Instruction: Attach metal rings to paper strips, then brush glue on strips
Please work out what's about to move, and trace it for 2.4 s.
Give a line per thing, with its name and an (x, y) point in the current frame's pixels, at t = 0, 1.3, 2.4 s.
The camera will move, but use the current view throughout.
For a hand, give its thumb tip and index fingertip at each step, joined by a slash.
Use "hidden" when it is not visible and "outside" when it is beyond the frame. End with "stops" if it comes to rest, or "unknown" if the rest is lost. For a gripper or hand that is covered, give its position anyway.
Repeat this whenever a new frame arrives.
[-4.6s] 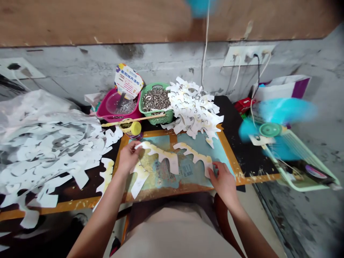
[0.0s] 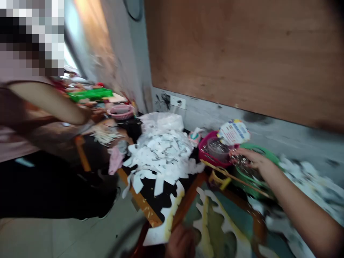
handful of small metal rings: (240, 158) (251, 206) (235, 202)
left hand: (197, 243)/(198, 235) (215, 176)/(202, 163) (230, 225)/(231, 221)
right hand: (231, 152)/(230, 155) (246, 214)/(245, 211) (244, 201)/(235, 198)

